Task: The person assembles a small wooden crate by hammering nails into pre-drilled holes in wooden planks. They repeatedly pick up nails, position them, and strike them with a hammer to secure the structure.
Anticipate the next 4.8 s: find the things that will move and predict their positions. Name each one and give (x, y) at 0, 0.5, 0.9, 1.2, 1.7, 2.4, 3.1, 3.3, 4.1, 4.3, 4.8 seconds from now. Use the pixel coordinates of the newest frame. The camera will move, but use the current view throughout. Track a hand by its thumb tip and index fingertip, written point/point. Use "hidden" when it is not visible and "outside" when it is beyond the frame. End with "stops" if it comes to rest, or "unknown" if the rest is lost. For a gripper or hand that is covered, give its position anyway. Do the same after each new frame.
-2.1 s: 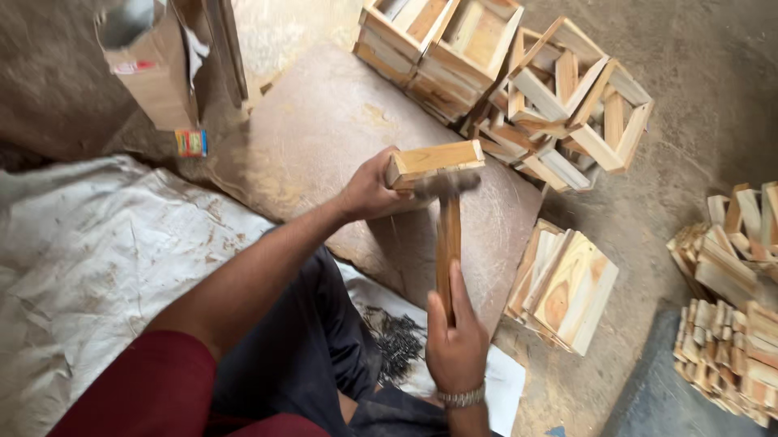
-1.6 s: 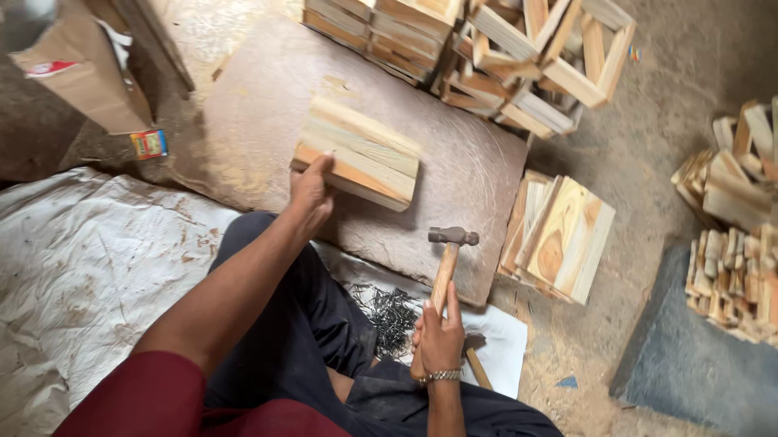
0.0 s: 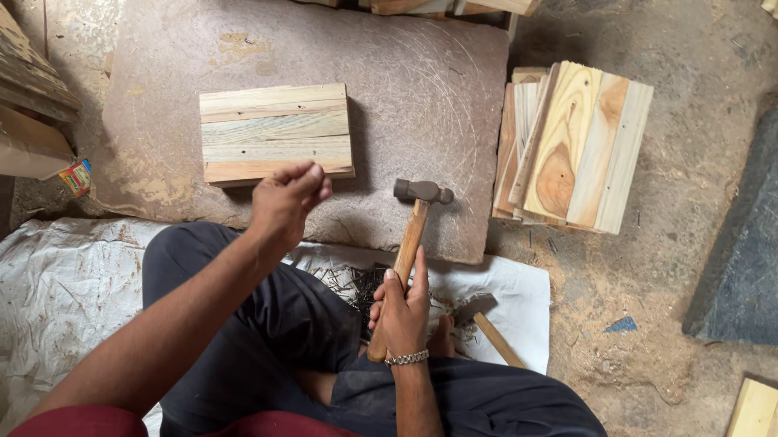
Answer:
ball-peen hammer with wooden handle: (407, 252) (408, 247) (408, 248) (408, 249) (409, 252) (395, 156) (398, 148) (425, 89) (384, 155) (425, 175) (418, 241)
small metal nail: hidden (320, 118) (320, 116) (339, 114) (345, 119) (346, 123) (346, 121) hidden hidden hidden hidden
left hand: (317, 169)/(317, 167) (314, 111)/(304, 104) (320, 122)/(317, 109) (336, 112)/(336, 116) (345, 119)/(347, 121) (360, 129)/(344, 77) (359, 129)/(331, 68) (337, 118)/(315, 64) (339, 110)/(326, 83) (339, 116)/(327, 87) (381, 248)/(379, 247)
right hand: (390, 272)/(420, 248) (390, 273)/(421, 248) (390, 273)/(420, 248) (390, 273)/(420, 248) (395, 277)/(423, 252) (386, 213)/(407, 172) (397, 209)/(415, 170) (387, 178)/(414, 138) (383, 207)/(399, 165) (403, 229)/(435, 194) (404, 262)/(434, 237)

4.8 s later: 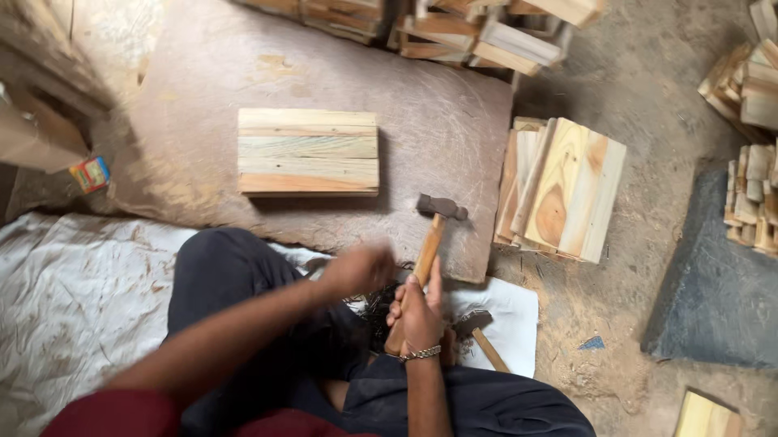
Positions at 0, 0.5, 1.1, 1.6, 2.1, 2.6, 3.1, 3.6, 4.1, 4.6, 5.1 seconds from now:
ball-peen hammer with wooden handle: (424, 261) (422, 257) (420, 256) (419, 259) (422, 259) (426, 229) (415, 194) (435, 165) (441, 145) (426, 177) (428, 211)
small metal nail: hidden hidden (361, 190) (364, 159) (368, 165) (371, 163) (368, 166) hidden hidden hidden hidden
left hand: (389, 266)/(386, 264) (380, 309)/(382, 308) (357, 194)/(360, 179) (360, 158)/(368, 156) (366, 165)/(375, 160) (375, 169)/(382, 146) (374, 172)/(364, 119) (359, 162)/(350, 112) (359, 160)/(354, 123) (358, 149)/(350, 125) (355, 147)/(344, 121)
right hand: (412, 279)/(437, 259) (409, 273)/(432, 253) (407, 273)/(429, 252) (406, 277)/(429, 256) (409, 278)/(432, 257) (413, 266)/(442, 237) (404, 243)/(422, 207) (421, 235)/(441, 195) (431, 219)/(449, 176) (424, 230)/(437, 203) (409, 253)/(433, 223)

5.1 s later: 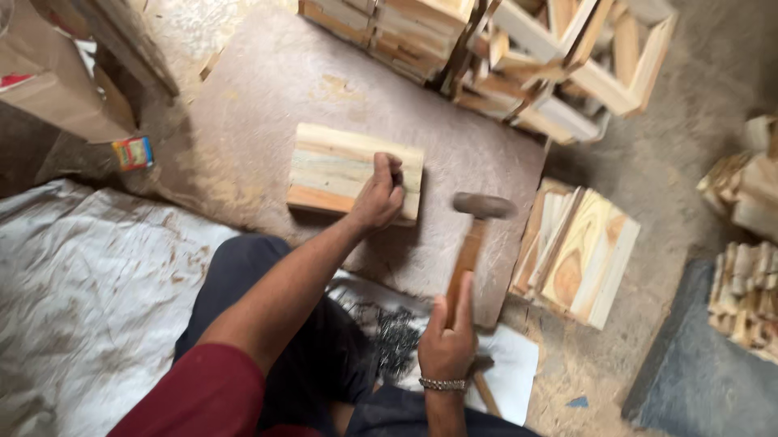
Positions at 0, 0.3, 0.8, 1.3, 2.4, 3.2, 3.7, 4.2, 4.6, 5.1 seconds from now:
ball-peen hammer with wooden handle: (467, 259) (432, 307) (404, 300) (441, 276) (385, 345) (407, 322) (517, 249) (450, 322) (451, 320) (493, 251)
small wooden crate: (355, 174) (355, 174) (358, 179) (378, 192) (404, 188) (364, 200) (364, 195) (363, 196) (381, 193) (383, 192)
left hand: (400, 182)/(396, 156) (396, 186)/(398, 161) (341, 165)/(326, 147) (324, 204)/(325, 206) (438, 214)/(450, 174) (393, 222)/(401, 170) (408, 212)/(397, 178) (401, 215)/(406, 171) (413, 217)/(417, 189) (410, 218)/(414, 185)
right hand: (441, 295)/(470, 271) (418, 330)/(444, 308) (390, 323)/(413, 297) (425, 292)/(453, 271) (378, 368)/(399, 338) (389, 341)/(418, 315) (472, 296)/(517, 273) (431, 352)/(460, 325) (435, 355)/(461, 326) (464, 300)/(492, 262)

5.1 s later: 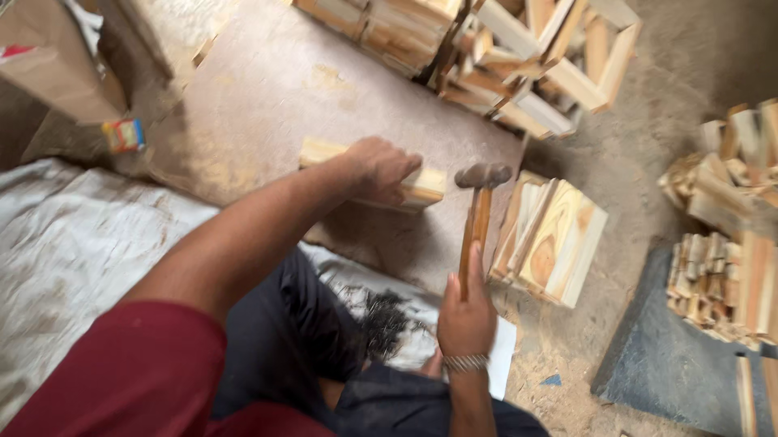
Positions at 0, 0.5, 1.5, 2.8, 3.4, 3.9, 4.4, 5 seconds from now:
ball-peen hammer with wooden handle: (475, 231) (436, 305) (435, 295) (436, 232) (436, 294) stops
small wooden crate: (372, 177) (371, 176) (372, 174) (368, 174) (367, 140) (353, 178) stops
left hand: (397, 203)/(402, 171) (400, 206)/(405, 167) (396, 198)/(405, 153) (339, 183)/(337, 146) (399, 151)/(381, 114) (379, 197)/(369, 159) (370, 334)/(367, 328) (375, 317)/(374, 311)
right hand: (449, 276)/(474, 242) (418, 326)/(447, 301) (417, 328)/(447, 300) (419, 274)/(449, 243) (418, 316)/(441, 296) (412, 310)/(433, 292) stops

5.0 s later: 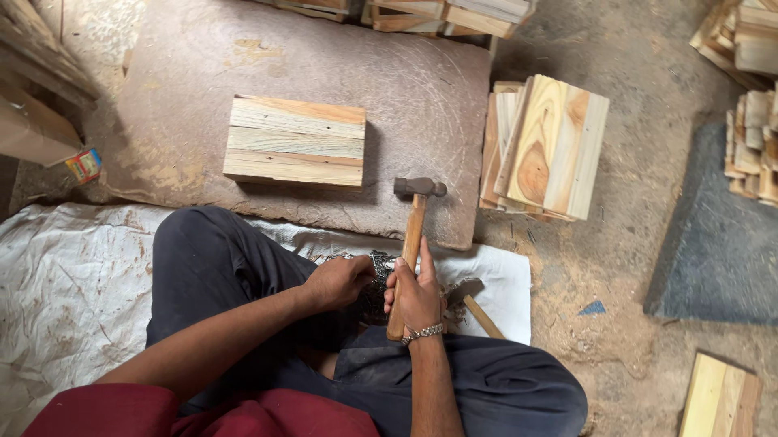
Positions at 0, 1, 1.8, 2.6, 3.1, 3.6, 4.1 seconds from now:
ball-peen hammer with wooden handle: (411, 243) (402, 248) (411, 251) (350, 126) (352, 119) (359, 111) (365, 116)
left hand: (369, 280)/(368, 275) (339, 107)/(337, 103) (344, 113)/(342, 110) (347, 116)/(331, 66) (345, 118)/(322, 60) (331, 110)/(321, 66) (329, 106)/(321, 74)
right hand: (399, 261)/(423, 237) (371, 118)/(369, 113) (395, 282)/(404, 284) (370, 185)/(386, 150) (375, 188)/(389, 147) (385, 179)/(400, 148) (387, 177)/(403, 143)

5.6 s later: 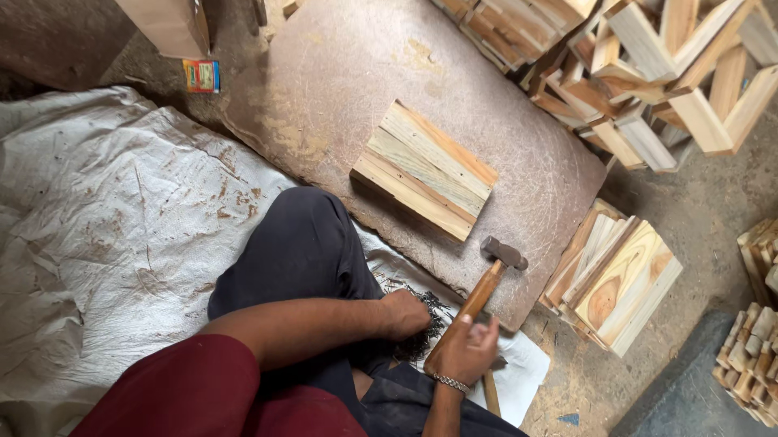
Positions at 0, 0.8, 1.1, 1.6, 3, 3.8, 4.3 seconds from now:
ball-peen hammer with wooden handle: (478, 297) (444, 327) (444, 327) (477, 296) (453, 131) (452, 123) (446, 125)
small metal nail: hidden hidden (396, 150) (411, 111) (409, 117) hidden hidden
left hand: (410, 329)/(412, 326) (413, 275)/(418, 262) (391, 156)/(398, 144) (414, 110)/(417, 107) (416, 118)/(405, 57) (397, 109)/(396, 55) (397, 109)/(397, 67)
right hand: (468, 319)/(497, 317) (412, 131)/(416, 125) (409, 128)/(416, 122) (459, 304)/(496, 299) (432, 193)/(457, 157) (435, 186)/(459, 151) (435, 181)/(456, 147)

